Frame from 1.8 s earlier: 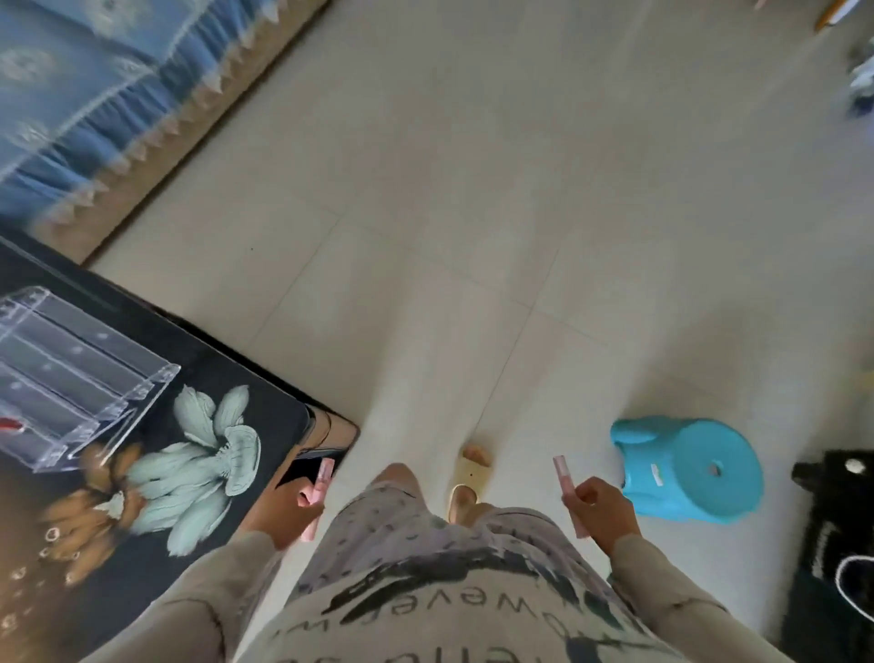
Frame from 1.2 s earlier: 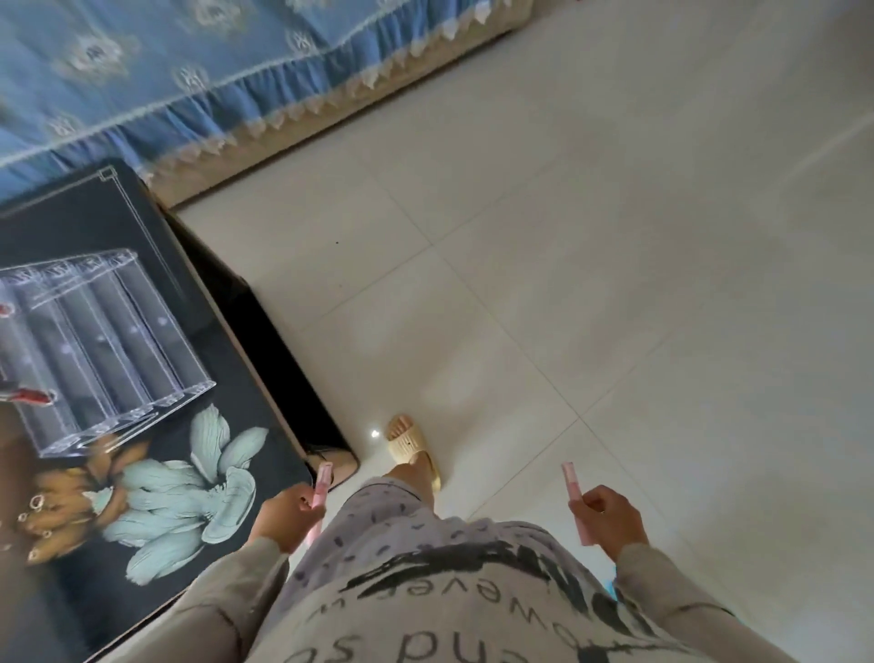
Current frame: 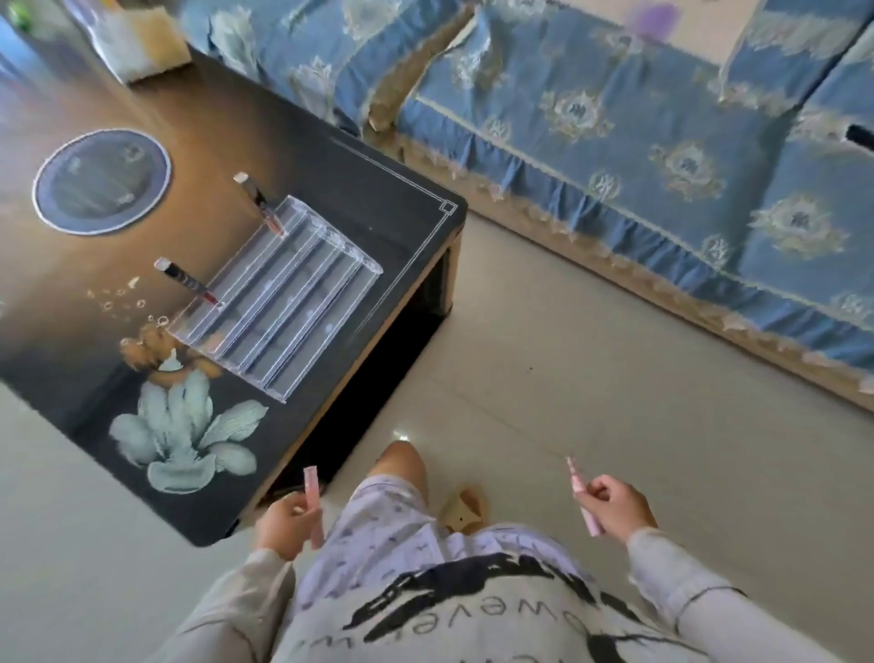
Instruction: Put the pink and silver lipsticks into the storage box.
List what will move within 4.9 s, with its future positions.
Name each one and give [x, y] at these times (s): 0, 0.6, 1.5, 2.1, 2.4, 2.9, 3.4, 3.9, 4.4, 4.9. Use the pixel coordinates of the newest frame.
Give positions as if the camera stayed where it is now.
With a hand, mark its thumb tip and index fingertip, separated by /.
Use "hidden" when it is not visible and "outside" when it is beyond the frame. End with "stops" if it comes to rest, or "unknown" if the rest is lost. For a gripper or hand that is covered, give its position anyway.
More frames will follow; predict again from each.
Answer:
pink lipstick: [314, 503] [317, 409] [324, 391] [211, 311] [210, 311] [216, 305] stops
pink lipstick: [583, 496] [552, 377] [427, 243] [288, 197] [281, 203] [280, 212] [285, 221] stops
left hand: [311, 516]/[315, 523] [317, 413]/[317, 419] [331, 392]/[333, 387] [226, 299]/[223, 304] [214, 301]/[216, 306] [220, 300]/[221, 304] [226, 297]/[227, 306] [224, 303]/[227, 308] [231, 317]/[215, 316] [310, 448]/[317, 440]
right hand: [574, 496]/[588, 508] [546, 378]/[556, 388] [424, 252]/[436, 251] [287, 215]/[289, 210] [281, 213]/[282, 218] [283, 223]/[282, 226] [288, 230]/[287, 231] [285, 232]/[285, 231] [294, 233]/[288, 220] [417, 282]/[417, 287]

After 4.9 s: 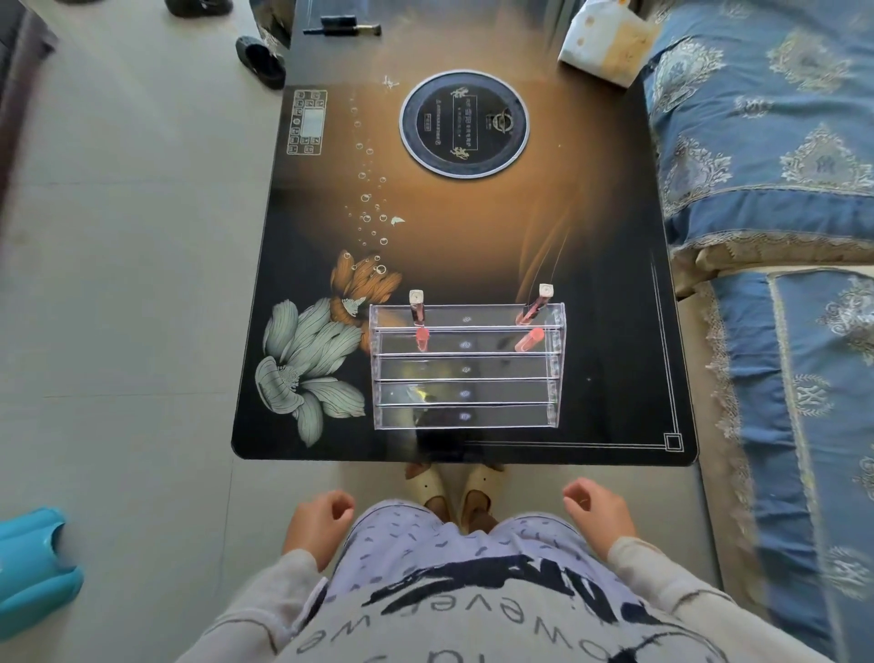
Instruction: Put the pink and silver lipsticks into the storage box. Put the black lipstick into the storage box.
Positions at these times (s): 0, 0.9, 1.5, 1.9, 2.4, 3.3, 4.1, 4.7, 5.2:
left hand: [346, 514]/[356, 517] [386, 608]/[391, 601] outside outside outside outside outside [36, 37]/[31, 27] outside
right hand: [565, 501]/[560, 501] [572, 484]/[571, 490] [405, 505]/[402, 526] [336, 527]/[344, 530] [217, 527]/[223, 533] [109, 373]/[117, 379] [135, 182]/[130, 184] [174, 103]/[158, 94] [177, 70]/[178, 84]

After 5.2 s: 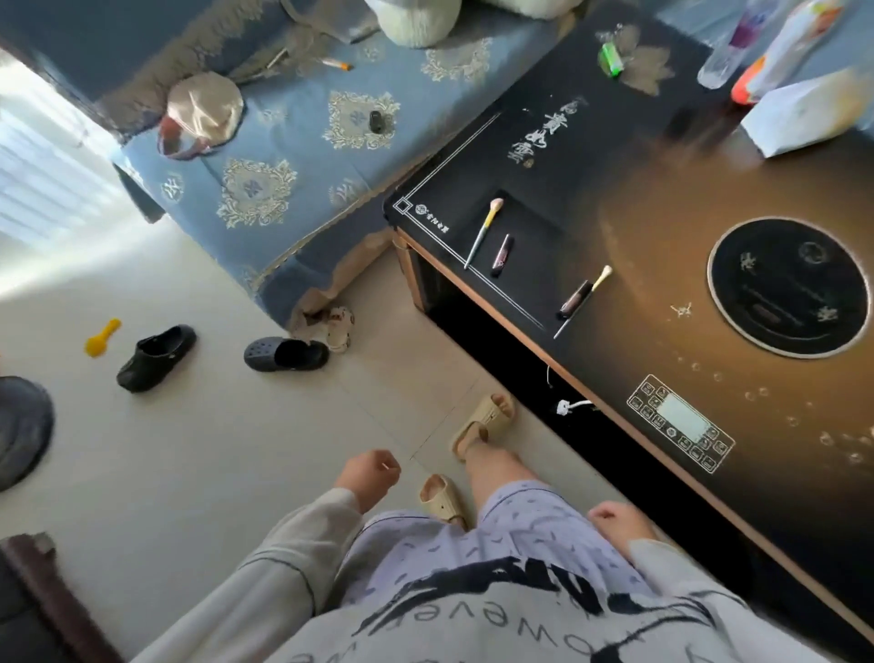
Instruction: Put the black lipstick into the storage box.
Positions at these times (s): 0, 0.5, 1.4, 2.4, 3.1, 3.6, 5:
black lipstick: [503, 253] [503, 253] [504, 245] [445, 268] [437, 263] [513, 319] outside
black lipstick: [575, 298] [575, 298] [575, 296] [573, 338] [545, 396] [457, 555] outside
left hand: [389, 471]/[397, 473] [402, 359]/[409, 363] [503, 248]/[487, 246] [446, 270]/[442, 271] [435, 264]/[438, 265] [507, 319]/[506, 318] outside
right hand: [593, 521]/[591, 529] [596, 370]/[589, 369] [575, 287]/[576, 304] [565, 342]/[580, 337] [545, 399]/[542, 397] [452, 554]/[447, 555] outside

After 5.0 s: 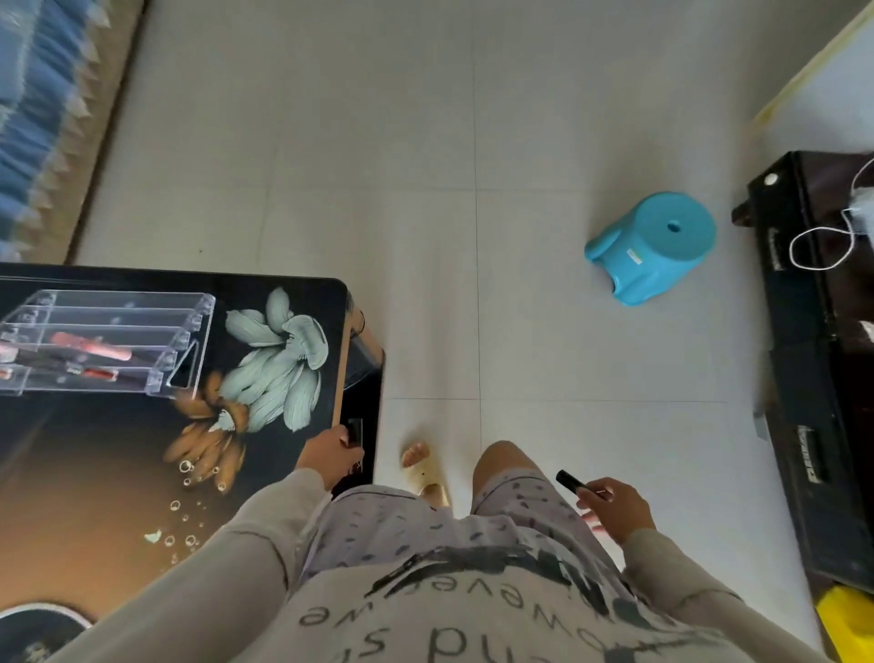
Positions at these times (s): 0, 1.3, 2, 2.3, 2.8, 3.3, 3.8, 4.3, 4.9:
black lipstick: [355, 443] [367, 247] [263, 204] [264, 190] [206, 208] [150, 264] [191, 238] [155, 239] [98, 316]
black lipstick: [576, 487] [510, 154] [342, 84] [254, 60] [175, 89] [86, 148] [4, 208] outside outside
left hand: [356, 447]/[345, 449] [368, 245]/[363, 255] [274, 210]/[265, 199] [272, 194]/[267, 182] [220, 209]/[208, 199] [151, 249]/[160, 266] [185, 225]/[196, 234] [154, 232]/[151, 232] [91, 305]/[96, 308]
right hand: [580, 494]/[580, 496] [515, 156]/[514, 153] [345, 81]/[346, 81] [257, 57]/[256, 52] [179, 85]/[173, 77] [85, 140]/[83, 137] outside outside outside

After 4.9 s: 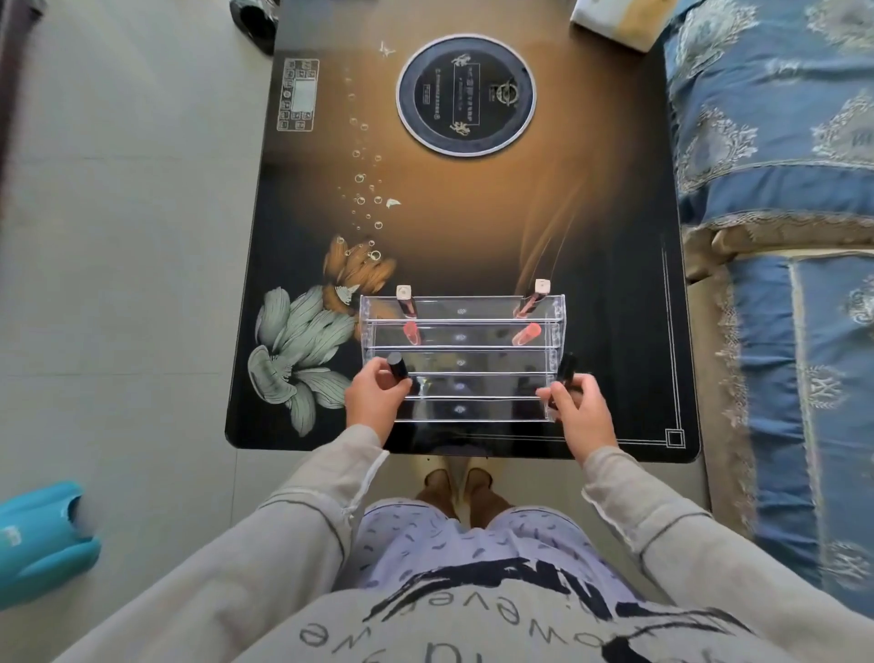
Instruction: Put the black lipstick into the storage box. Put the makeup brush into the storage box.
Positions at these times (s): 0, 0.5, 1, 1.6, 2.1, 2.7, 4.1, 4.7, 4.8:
black lipstick: [563, 379] [540, 366] [526, 360] [526, 362] [525, 365] [525, 365] hidden hidden hidden
left hand: [409, 381]/[400, 377] [406, 366]/[404, 357] [410, 371]/[409, 362] [407, 370]/[408, 362] [374, 403]/[374, 386] [340, 497]/[339, 481] outside outside outside
right hand: [553, 382]/[553, 385] [526, 372]/[530, 363] [518, 366]/[525, 355] [518, 367]/[523, 360] [543, 413]/[546, 401] [556, 466]/[549, 469] [350, 539]/[343, 559] [190, 520]/[196, 523] [151, 501]/[156, 507]

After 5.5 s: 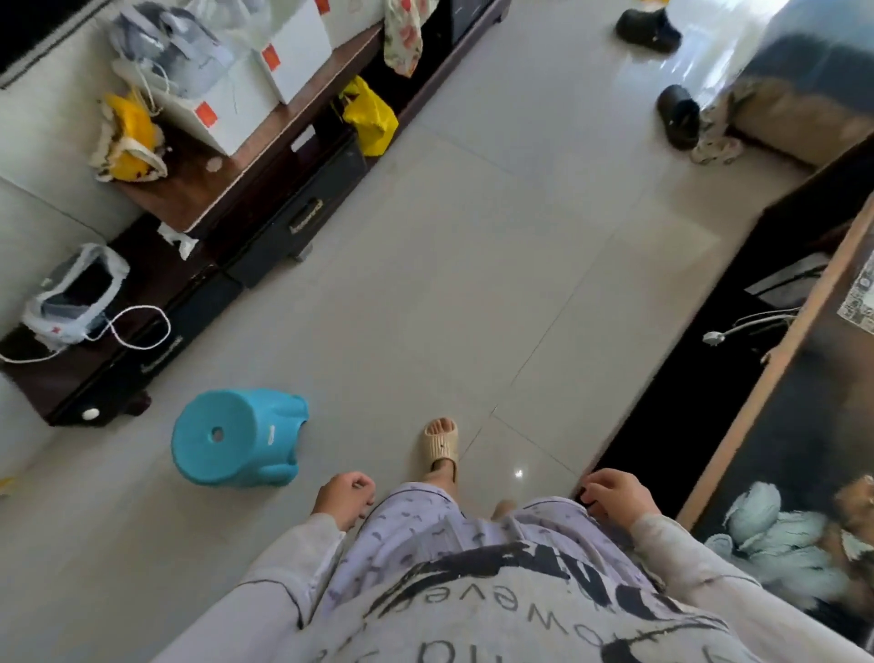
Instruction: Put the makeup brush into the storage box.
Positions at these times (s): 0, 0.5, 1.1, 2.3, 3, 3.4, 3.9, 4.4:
left hand: [365, 490]/[374, 496] [445, 317]/[455, 315] [556, 209]/[571, 203] [776, 41]/[778, 45] outside outside outside outside
right hand: [596, 494]/[585, 493] [615, 437]/[604, 436] [767, 261]/[749, 265] outside outside outside outside outside

